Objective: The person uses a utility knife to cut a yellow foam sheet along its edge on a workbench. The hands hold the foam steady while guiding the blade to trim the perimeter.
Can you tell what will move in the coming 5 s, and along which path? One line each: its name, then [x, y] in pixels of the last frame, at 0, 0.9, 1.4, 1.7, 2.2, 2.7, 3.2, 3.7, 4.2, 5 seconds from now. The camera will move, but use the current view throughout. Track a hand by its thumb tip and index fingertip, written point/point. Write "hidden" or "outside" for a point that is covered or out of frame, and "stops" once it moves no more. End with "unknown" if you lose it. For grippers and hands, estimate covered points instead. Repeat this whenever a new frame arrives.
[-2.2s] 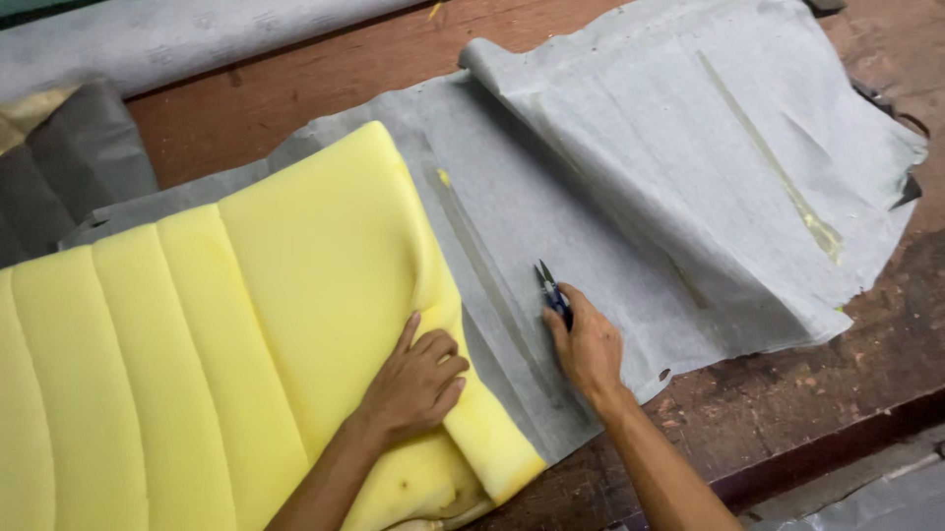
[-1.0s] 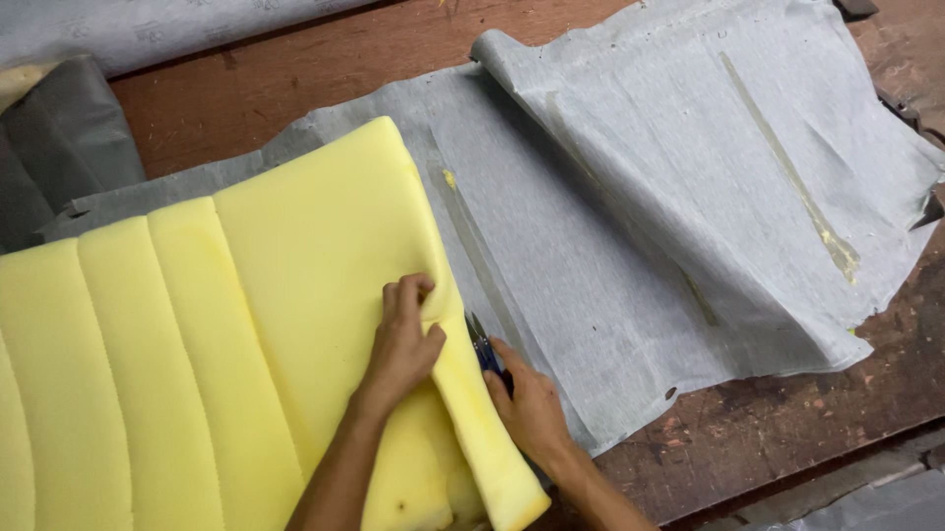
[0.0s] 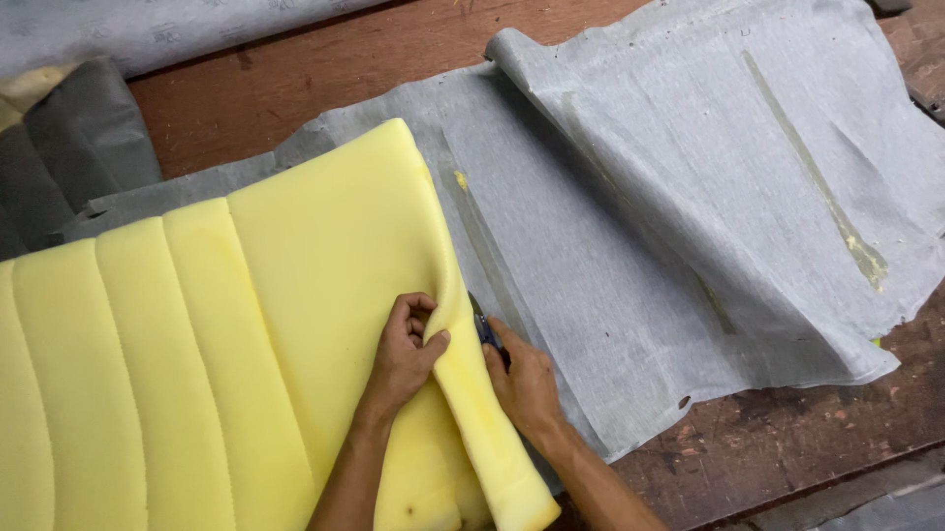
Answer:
blue-handled thread snips: [486, 329] [478, 318] [475, 313] [467, 299] [453, 275] [447, 256] [470, 297] [486, 290] [461, 279] [449, 274]
left hand: [447, 333]/[436, 307] [471, 341]/[457, 328] [468, 347]/[467, 298] [473, 357]/[472, 293] [411, 355]/[414, 290] [435, 364]/[437, 300] [446, 300]/[416, 274] [421, 302]/[427, 242] [432, 302]/[418, 238] [429, 305]/[419, 237]
right hand: [487, 346]/[494, 315] [485, 352]/[491, 310] [480, 353]/[490, 308] [474, 325]/[474, 271] [459, 307]/[469, 262] [454, 299]/[461, 253] [478, 327]/[479, 293] [492, 312]/[494, 300] [472, 299]/[466, 290] [459, 272]/[440, 285]

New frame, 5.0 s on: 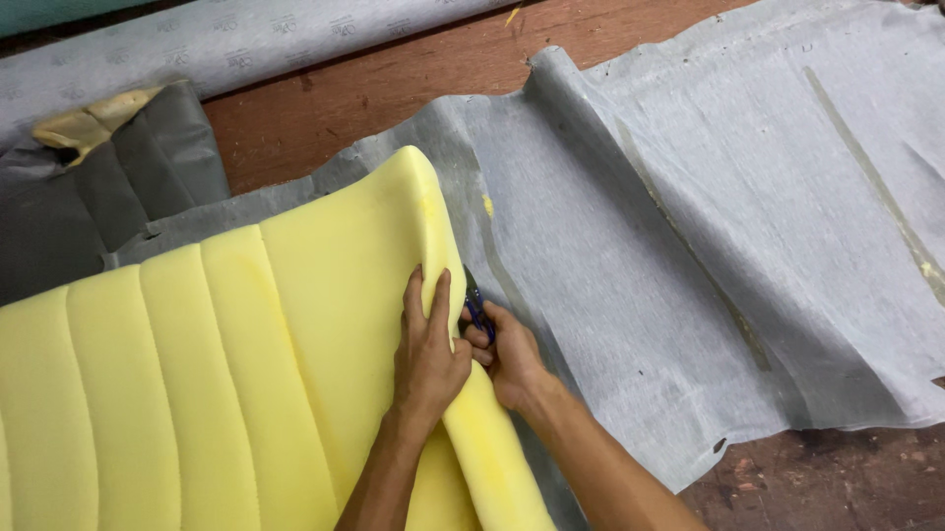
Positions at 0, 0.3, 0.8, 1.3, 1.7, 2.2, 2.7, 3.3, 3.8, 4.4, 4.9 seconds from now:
blue-handled thread snips: [477, 307] [477, 305] [475, 307] [472, 309] [472, 308] [471, 306] [470, 298] [465, 284] [464, 276] [460, 267] [459, 260]
left hand: [453, 341]/[444, 272] [452, 341]/[440, 272] [447, 337]/[431, 271] [448, 336]/[429, 272] [445, 337]/[428, 273] [441, 341]/[426, 274] [439, 342]/[424, 275] [437, 342]/[418, 278] [431, 344]/[414, 279] [429, 348]/[412, 282] [423, 349]/[408, 282]
right hand: [488, 305]/[467, 319] [487, 305]/[468, 318] [484, 308]/[467, 321] [483, 313]/[466, 325] [483, 314]/[466, 324] [481, 310]/[466, 321] [482, 300]/[464, 311] [478, 290]/[461, 298] [475, 279]/[457, 289] [468, 270]/[456, 283] [468, 261]/[454, 273]

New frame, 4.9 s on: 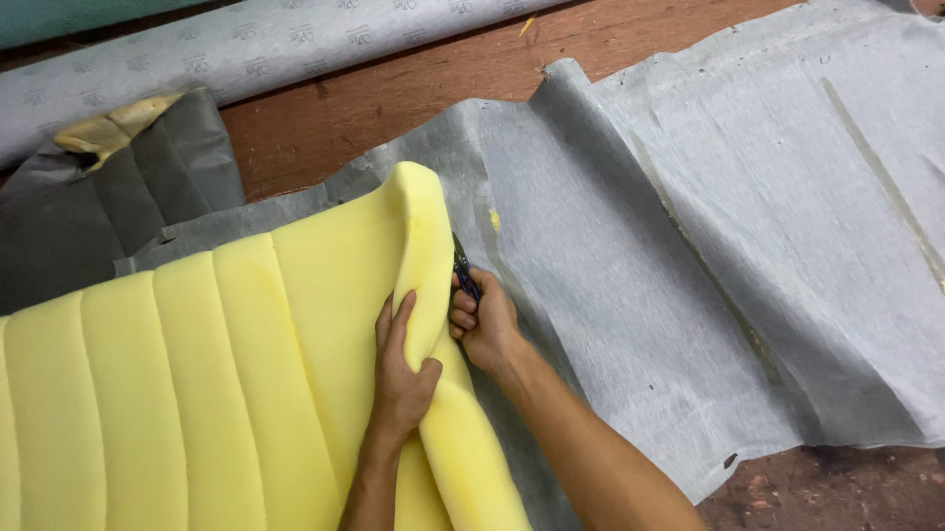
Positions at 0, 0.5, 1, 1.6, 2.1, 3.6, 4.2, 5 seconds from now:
blue-handled thread snips: [464, 271] [463, 263] [458, 252] [456, 242] [456, 232] [451, 216] [445, 211] [447, 210]
left hand: [427, 361]/[412, 294] [419, 361]/[403, 295] [416, 364]/[402, 297] [414, 362]/[402, 296] [409, 366]/[398, 299] [407, 364]/[389, 301] [409, 366]/[391, 303] [400, 370]/[383, 309]
right hand: [474, 272]/[459, 284] [475, 267]/[457, 277] [465, 254]/[452, 264] [463, 244]/[453, 253] [459, 228]/[451, 242] [461, 217]/[443, 228] [455, 209]/[442, 222] [459, 209]/[442, 222]

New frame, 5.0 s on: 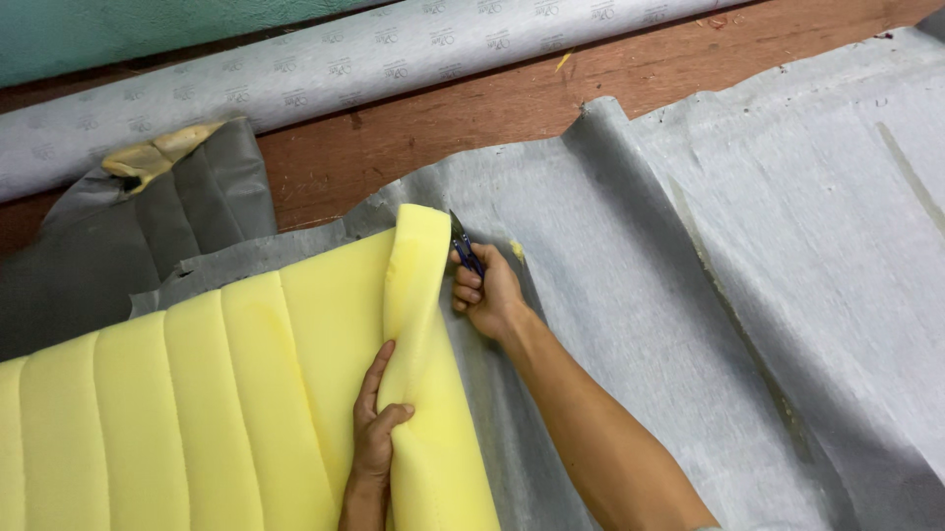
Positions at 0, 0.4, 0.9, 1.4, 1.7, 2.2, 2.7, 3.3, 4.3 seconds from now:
yellow foam sheet: [283, 400] [284, 397] [296, 389] [291, 391] [287, 398] [288, 399] [284, 402] [267, 441] [307, 439]
blue-handled thread snips: [464, 248] [463, 258] [464, 253] [460, 261] [456, 266] [454, 265] [461, 257] [614, 304] [671, 411]
left hand: [408, 414]/[394, 347] [404, 414]/[390, 347] [440, 347]/[424, 321] [421, 271]/[420, 242] [441, 269]/[430, 235] [430, 266]/[432, 248] [402, 268]/[392, 249] [435, 407]/[407, 335] [141, 520]/[171, 470]
right hand: [476, 247]/[458, 260] [475, 256]/[453, 271] [463, 267]/[441, 275] [476, 267]/[456, 282] [468, 267]/[450, 282] [465, 261]/[448, 276] [470, 266]/[459, 277] [617, 321]/[626, 303] [666, 433]/[685, 410]

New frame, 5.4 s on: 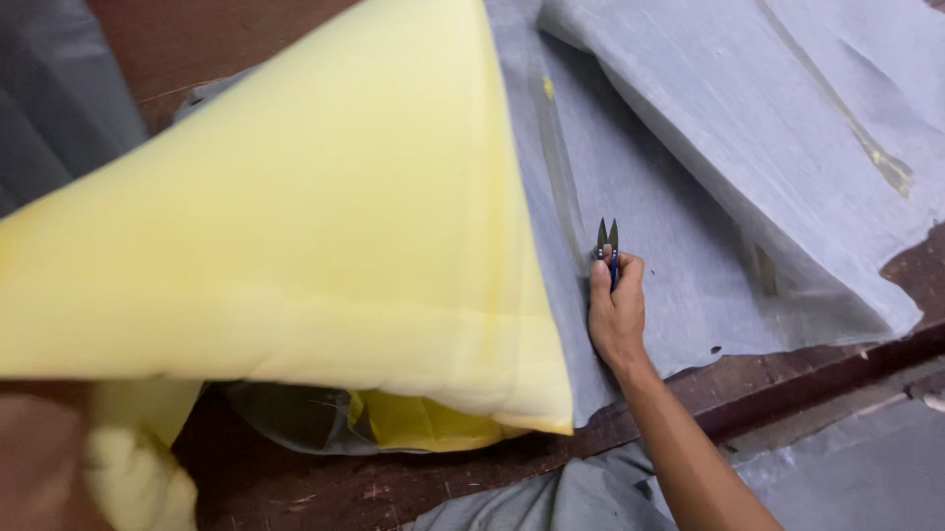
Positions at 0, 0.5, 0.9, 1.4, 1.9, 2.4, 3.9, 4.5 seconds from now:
yellow foam sheet: [288, 243] [279, 290] [301, 268] [325, 275] [330, 257] [349, 246] stops
blue-handled thread snips: [608, 254] [649, 180] [646, 242] [635, 285] [665, 343] [658, 384] [622, 413] [621, 416]
left hand: [110, 295]/[55, 220] [240, 347]/[222, 268] [339, 431]/[328, 304] [651, 478]/[659, 463] [572, 413]/[551, 346] [601, 394]/[616, 372] [594, 390]/[600, 377] [594, 392]/[600, 376]
right hand: [599, 266]/[608, 258] [645, 190]/[660, 177] [647, 259]/[649, 246] [629, 314]/[616, 291] [673, 356]/[641, 340] [648, 379]/[637, 385] [637, 410]/[603, 423] [637, 413]/[606, 427]

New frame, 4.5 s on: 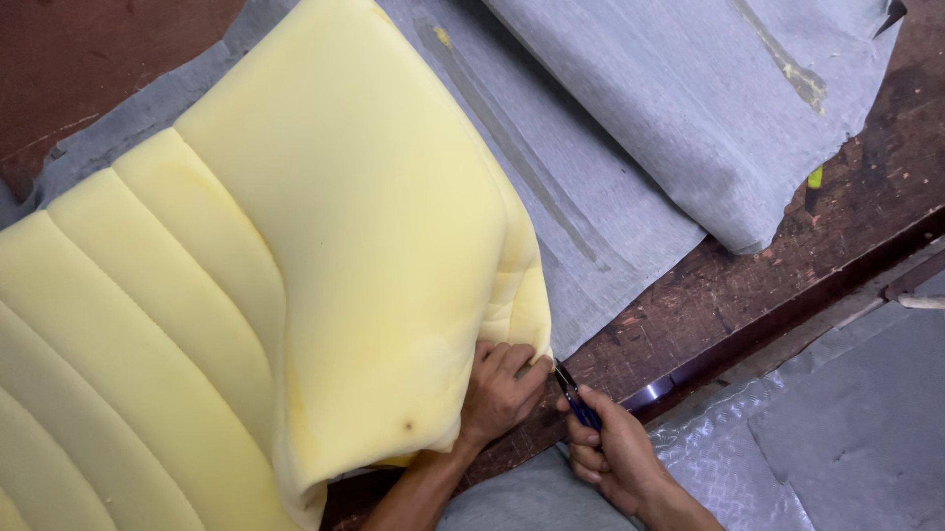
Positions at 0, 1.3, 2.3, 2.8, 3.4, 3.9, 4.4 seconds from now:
yellow foam sheet: [257, 277] [257, 276] [254, 274] [255, 278] [244, 275] [224, 288] [264, 276]
blue-handled thread snips: [574, 395] [566, 381] [556, 367] [557, 374] [567, 364] [557, 403] [566, 377]
left hand: [543, 378]/[545, 361] [538, 377]/[537, 364] [528, 368]/[527, 358] [507, 350]/[517, 333] [533, 345]/[514, 337] [589, 325]/[605, 264] [486, 370]/[457, 307]
right hand: [589, 390]/[562, 409] [579, 373]/[552, 391] [565, 357]/[545, 375] [571, 373]/[546, 386] [556, 376]/[570, 337] [543, 404]/[550, 362] [561, 395]/[570, 351]

